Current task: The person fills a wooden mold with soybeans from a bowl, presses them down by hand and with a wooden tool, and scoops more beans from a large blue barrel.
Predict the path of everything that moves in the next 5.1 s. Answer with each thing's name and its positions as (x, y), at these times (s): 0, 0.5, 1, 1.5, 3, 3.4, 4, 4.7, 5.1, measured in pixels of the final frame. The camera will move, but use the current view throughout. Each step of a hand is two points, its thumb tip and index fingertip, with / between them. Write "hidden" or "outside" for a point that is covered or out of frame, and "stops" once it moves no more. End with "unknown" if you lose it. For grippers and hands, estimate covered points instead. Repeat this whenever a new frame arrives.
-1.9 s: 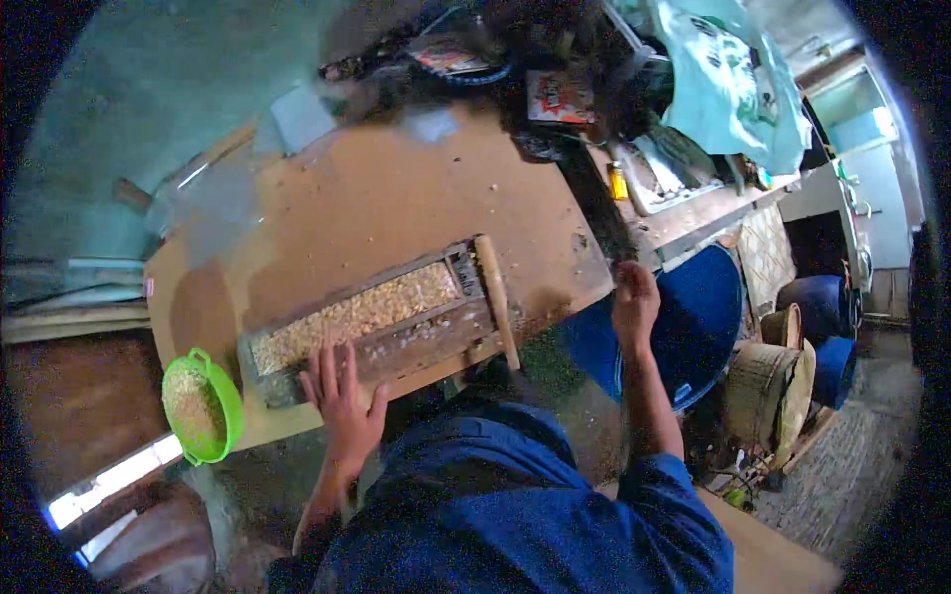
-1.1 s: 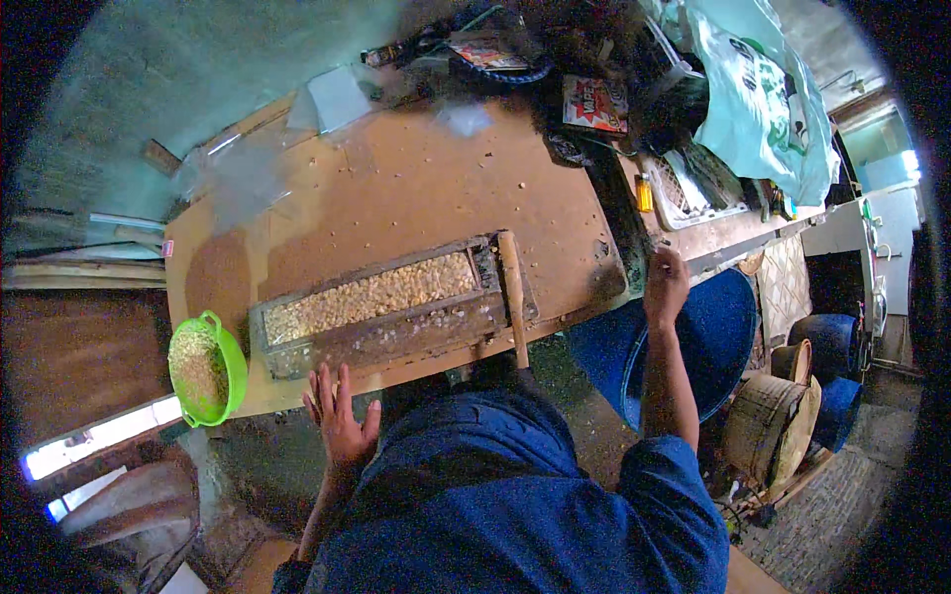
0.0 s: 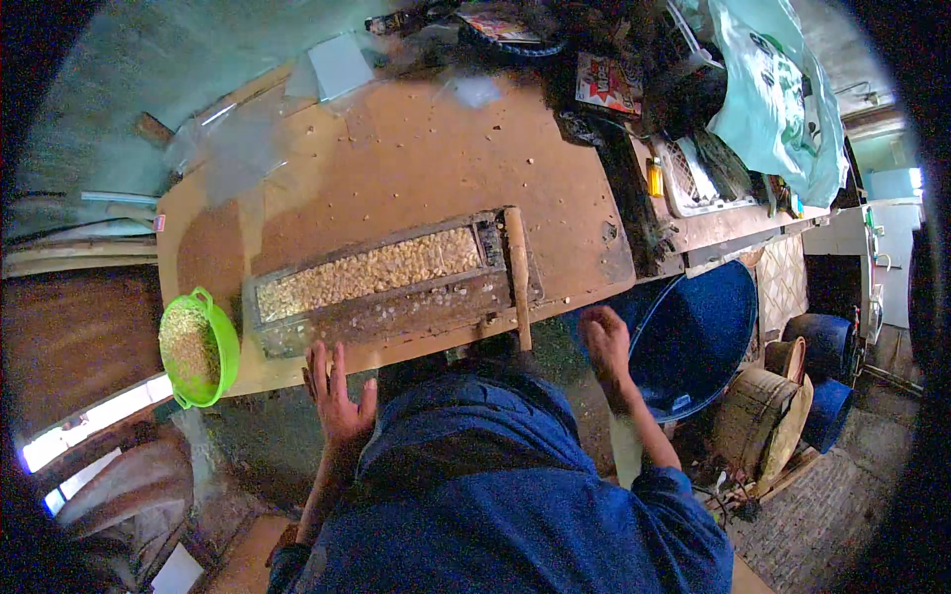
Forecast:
rectangular wooden mold frame: (374, 272) (374, 272) (374, 272) (374, 272) (378, 272) (368, 291) (387, 321) stops
left hand: (368, 381)/(338, 343) (356, 384)/(324, 350) (341, 369)/(304, 343) (335, 350)/(306, 322) (288, 325)/(263, 309) (276, 347)/(248, 328) (297, 373)/(272, 355) stops
right hand: (589, 320)/(586, 318) (693, 297)/(696, 292) (679, 308)/(680, 303) (598, 291)/(604, 281) (518, 266)/(520, 254) (538, 287)/(543, 259) (538, 320)/(545, 299) (535, 312)/(535, 287) (532, 310)/(534, 284)

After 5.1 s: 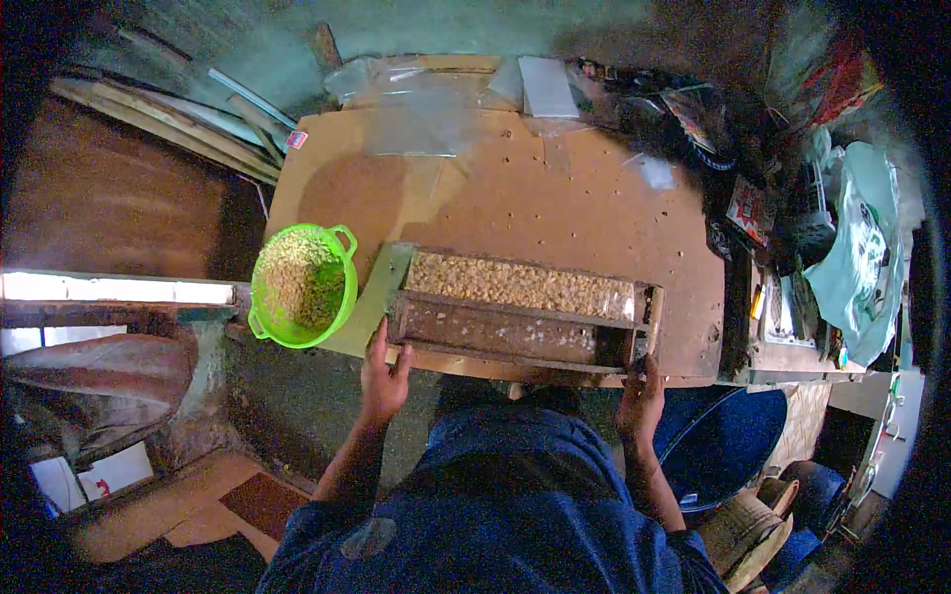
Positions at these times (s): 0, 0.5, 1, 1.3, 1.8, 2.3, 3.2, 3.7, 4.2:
clear plastic sheet: (418, 125) (418, 125) (418, 125) (418, 125) (424, 117) (448, 102) (355, 116) (373, 412) (472, 391)
left hand: (408, 349)/(383, 320) (406, 346)/(383, 317) (400, 372)/(391, 355) (385, 401)/(383, 402) (396, 474)/(395, 478) (380, 448)/(382, 447) (396, 436)/(401, 437) (357, 364)/(422, 361) (442, 325)/(467, 291)
right hand: (636, 376)/(645, 354) (644, 371)/(656, 353) (654, 303)/(655, 301) (562, 205)/(563, 190) (448, 144)/(449, 125) (472, 130)/(474, 123) (438, 32)/(442, 32) (480, 425)/(462, 411) (517, 484)/(487, 484)

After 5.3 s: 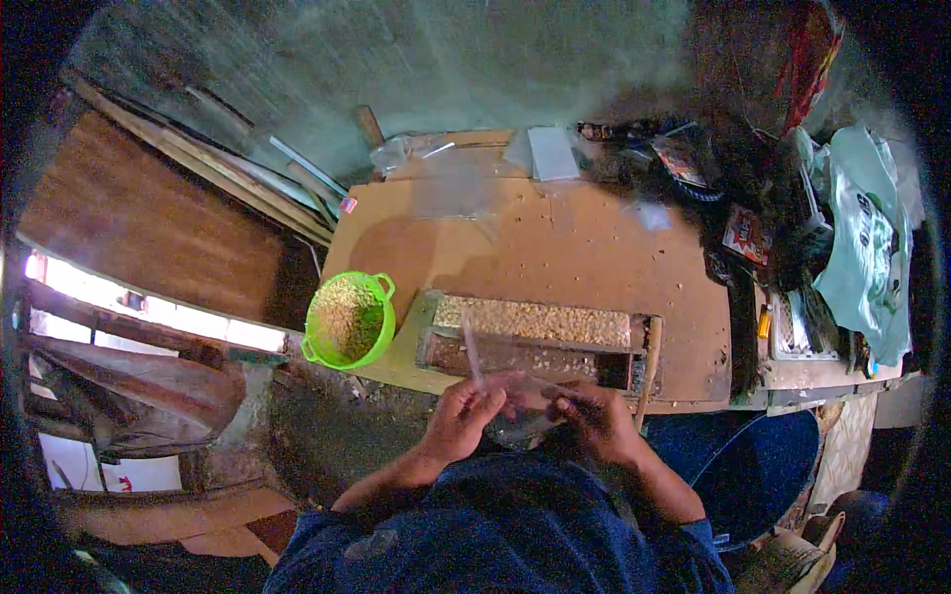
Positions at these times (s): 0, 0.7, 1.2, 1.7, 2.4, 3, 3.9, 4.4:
clear plastic sheet: (517, 389) (510, 378) (492, 392) (504, 421) (491, 423) (495, 414) (494, 363) (476, 347)
left hand: (502, 395)/(515, 376) (483, 373)/(483, 326) (468, 363)/(484, 357) (477, 394)/(485, 379) (452, 466)/(484, 354) (486, 446)/(501, 388) (453, 355)/(470, 350) (409, 352)/(423, 340)
right hand: (560, 403)/(554, 398) (577, 396)/(579, 390) (578, 392)/(580, 385) (565, 402)/(562, 394) (591, 400)/(588, 396) (593, 388)/(594, 383) (500, 420)/(531, 357) (533, 406)/(542, 383)

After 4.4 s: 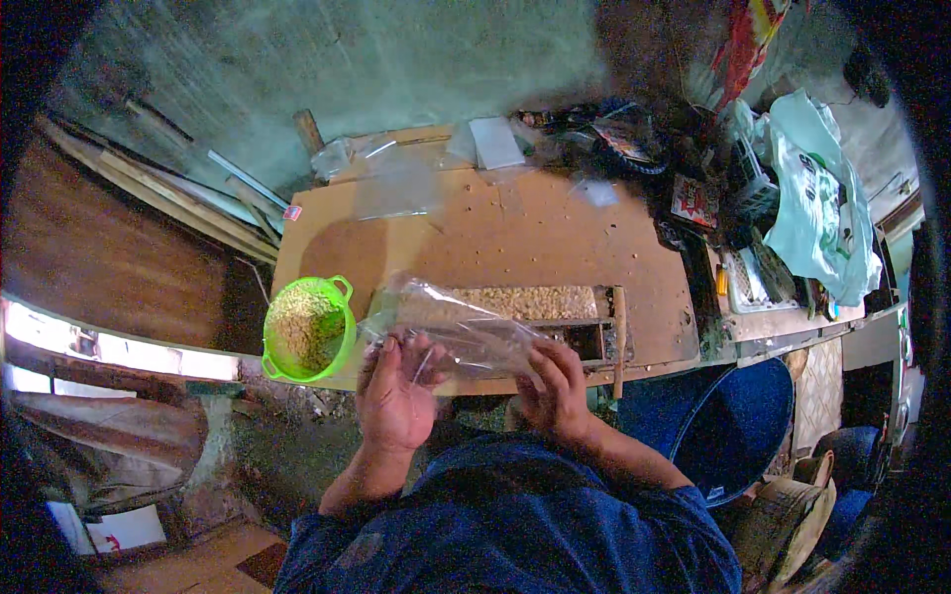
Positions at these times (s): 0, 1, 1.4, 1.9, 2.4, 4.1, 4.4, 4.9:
clear plastic sheet: (458, 330) (452, 352) (460, 367) (457, 362) (467, 352) (497, 338) stops
left hand: (387, 345)/(400, 331) (392, 363)/(402, 350) (398, 363)/(405, 351) (402, 368)/(410, 347) (465, 406)/(445, 353) (405, 386)/(411, 364) (411, 400)/(415, 372) (427, 405)/(411, 364)
right hand: (518, 386)/(526, 360) (516, 396)/(510, 377) (509, 410)/(519, 371) (515, 389)/(511, 363) (518, 385)/(508, 367) (611, 372)/(608, 361) (574, 406)/(576, 380) (558, 394)/(580, 357)

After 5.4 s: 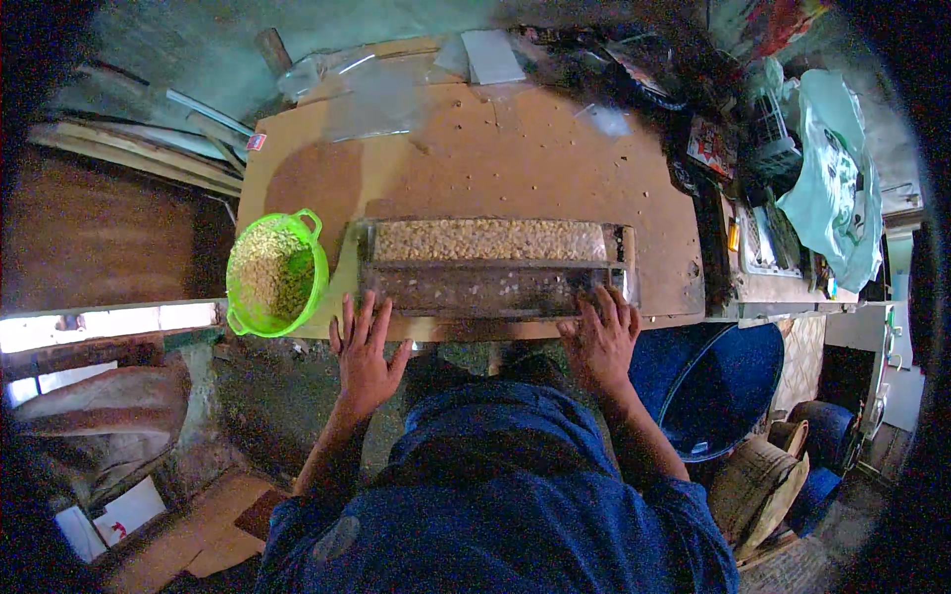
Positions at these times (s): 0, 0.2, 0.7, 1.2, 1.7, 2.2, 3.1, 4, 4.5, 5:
clear plastic sheet: (493, 285) (496, 285) (486, 284) (487, 285) (492, 288) (490, 287) (491, 288) (462, 298) (461, 294) (468, 288)
left hand: (408, 343)/(387, 299) (416, 337)/(396, 295) (384, 355)/(367, 323) (399, 338)/(381, 302) (417, 332)/(399, 295) (430, 321)/(406, 285) (435, 319)/(409, 283) (372, 319)/(365, 294) stops
right hand: (566, 325)/(585, 297) (560, 320)/(578, 293) (561, 321)/(578, 298) (562, 328)/(578, 295) (547, 321)/(563, 293) (549, 311)/(568, 289) (549, 309)/(570, 292) (424, 332)/(436, 294) (409, 330)/(414, 297) (396, 327)/(400, 299)

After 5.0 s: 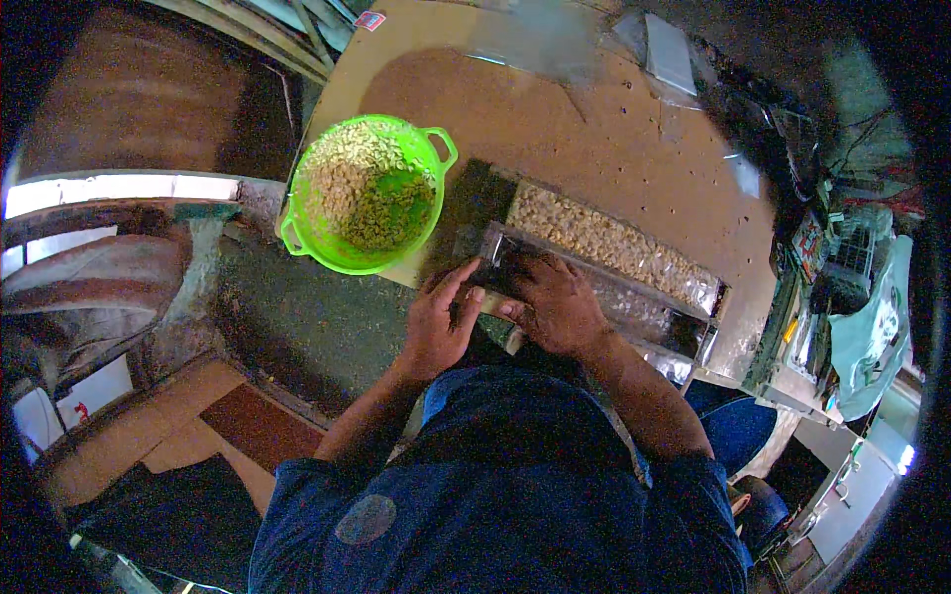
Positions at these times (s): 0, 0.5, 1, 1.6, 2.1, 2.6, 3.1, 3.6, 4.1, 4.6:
left hand: (480, 294)/(475, 261) (476, 294)/(467, 262) (475, 295)/(464, 264) (554, 330)/(562, 298) (630, 350)/(642, 323) (656, 362)/(662, 333) (654, 362)/(657, 332) (638, 352)/(645, 327) (647, 356)/(651, 331) (652, 358)/(662, 331)
right hand: (504, 307)/(510, 273) (494, 306)/(500, 272) (504, 305)/(514, 275) (576, 336)/(577, 312) (624, 408)/(635, 388) (648, 410)/(663, 397) (668, 400)/(676, 389) (699, 342)/(710, 330) (694, 340)/(707, 327) (717, 356)/(722, 347)

